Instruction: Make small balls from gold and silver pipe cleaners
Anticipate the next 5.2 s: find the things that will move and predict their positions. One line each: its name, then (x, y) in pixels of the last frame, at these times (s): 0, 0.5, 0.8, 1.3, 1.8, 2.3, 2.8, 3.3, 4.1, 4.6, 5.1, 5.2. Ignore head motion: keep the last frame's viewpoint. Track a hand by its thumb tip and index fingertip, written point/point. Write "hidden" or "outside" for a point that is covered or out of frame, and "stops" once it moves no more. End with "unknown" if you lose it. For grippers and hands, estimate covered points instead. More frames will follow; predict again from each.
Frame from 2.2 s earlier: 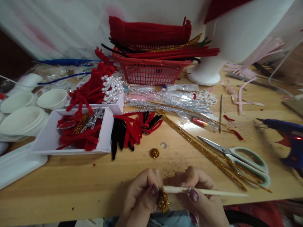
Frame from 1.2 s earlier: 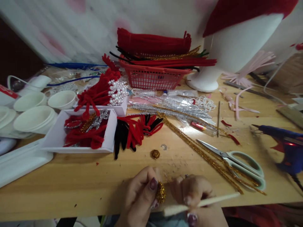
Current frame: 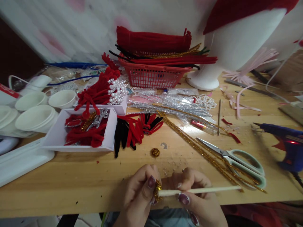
wooden stick: (200, 190) (207, 206) (215, 223) outside outside outside outside (208, 213) (212, 213) (217, 213) (240, 225) (257, 221)
gold pipe cleaner ball: (157, 190) (160, 189) (155, 186) (161, 190) (168, 193) (168, 196) (164, 185) (159, 178) (179, 195) (179, 195) (176, 191) (171, 182)
left hand: (152, 176)/(153, 197) (152, 175)/(151, 195) (151, 175)/(148, 192) (155, 178)/(154, 195) (163, 182)/(162, 196) (164, 183)/(161, 200) (160, 175)/(159, 191) (153, 170)/(156, 185) (168, 190)/(177, 199) (166, 190)/(177, 199) (168, 189)/(176, 203) (164, 179)/(168, 192)
right hand: (180, 194)/(181, 192) (197, 194)/(180, 197) (202, 215)/(193, 209) (215, 193)/(183, 198) (215, 185)/(182, 196) (215, 217)/(178, 211) (196, 224)/(172, 208) (207, 226)/(178, 188) (181, 196)/(179, 199) (186, 194)/(184, 182) (208, 199)/(204, 201) (230, 186)/(224, 193)

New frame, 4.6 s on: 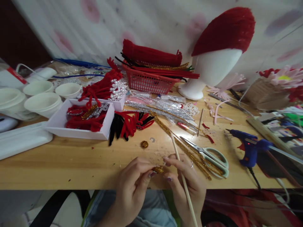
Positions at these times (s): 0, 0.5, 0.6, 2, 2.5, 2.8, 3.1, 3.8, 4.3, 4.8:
wooden stick: (184, 180) (194, 181) (206, 180) (191, 181) (188, 187) (189, 186) (191, 187) (187, 177) (178, 173) (179, 178)
gold pipe cleaner ball: (159, 170) (157, 168) (154, 162) (159, 166) (164, 169) (161, 168) (163, 172) (138, 147) (151, 163) (152, 163)
left hand: (150, 169)/(157, 173) (152, 166)/(156, 176) (149, 159)/(151, 170) (155, 162)/(156, 172) (164, 167)/(166, 168) (158, 163)/(161, 160) (163, 174)/(169, 169) (135, 146)/(141, 144) (151, 165)/(156, 160) (145, 166)/(151, 150)
right hand: (164, 171)/(164, 160) (177, 167)/(175, 171) (193, 159)/(190, 167) (167, 168)/(180, 172) (166, 171)/(176, 172) (167, 173)/(177, 174) (170, 178)/(178, 174) (168, 170)/(176, 175) (156, 169)/(166, 171) (153, 169)/(168, 170)

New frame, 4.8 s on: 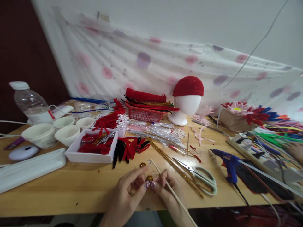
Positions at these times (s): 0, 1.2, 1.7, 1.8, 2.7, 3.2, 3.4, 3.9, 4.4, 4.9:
wooden stick: (174, 194) (165, 190) (170, 194) (184, 185) (190, 148) stops
gold pipe cleaner ball: (150, 180) (133, 180) (137, 181) (135, 172) (128, 165) (129, 165) (129, 166) (130, 168) hidden hidden
left hand: (144, 182)/(149, 168) (132, 182)/(134, 179) (134, 182)/(136, 182) (131, 172)/(133, 176) (122, 167)/(129, 165) (123, 170)/(129, 166) (123, 169)/(129, 167) (123, 170)/(128, 159) (135, 168)/(141, 156) (146, 174)/(149, 168)
right hand: (151, 183)/(163, 186) (133, 184)/(147, 181) (138, 187)/(150, 184) (153, 172)/(161, 172) (192, 126)/(194, 128) (170, 154)/(169, 158) (170, 154)/(169, 158) (176, 150)/(175, 153) (171, 172)/(169, 178) (161, 169)/(158, 175)

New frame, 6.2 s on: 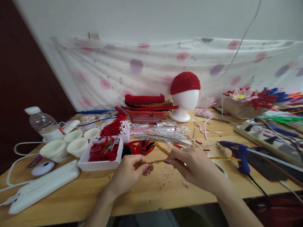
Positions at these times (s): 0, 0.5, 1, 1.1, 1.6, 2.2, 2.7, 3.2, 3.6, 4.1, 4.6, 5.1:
gold pipe cleaner: (194, 158) (187, 170) (182, 173) (182, 172) (201, 158) (189, 168) (202, 162) (195, 164) (187, 175) (199, 154) (186, 173) (197, 156)
left hand: (149, 165)/(150, 172) (145, 152)/(145, 160) (149, 148)/(150, 152) (149, 152)/(150, 156) (156, 178)/(157, 181) (152, 158)/(153, 163) (154, 178)/(154, 183) (151, 172)/(153, 174) (148, 160)/(152, 165) (155, 171)/(157, 175) (148, 154)/(152, 161) (153, 174)/(154, 178)
right hand: (169, 158)/(170, 164) (170, 165)/(171, 174) (157, 167)/(157, 176) (162, 165)/(160, 173) (165, 167)/(162, 173) (161, 165)/(159, 174) (166, 169)/(161, 179) (167, 169)/(159, 177) (159, 168)/(154, 175) (169, 167)/(158, 173) (157, 166)/(151, 173) (170, 170)/(161, 176)

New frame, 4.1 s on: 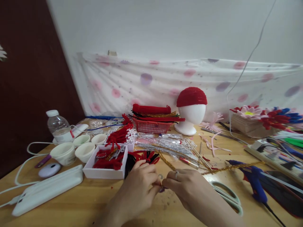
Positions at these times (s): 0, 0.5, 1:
gold pipe cleaner: (208, 173) (196, 192) (206, 175)
left hand: (160, 186)/(162, 191) (156, 167)/(159, 175) (158, 190)/(160, 194)
right hand: (176, 183)/(163, 189) (163, 181)/(157, 188) (176, 187)/(166, 193)

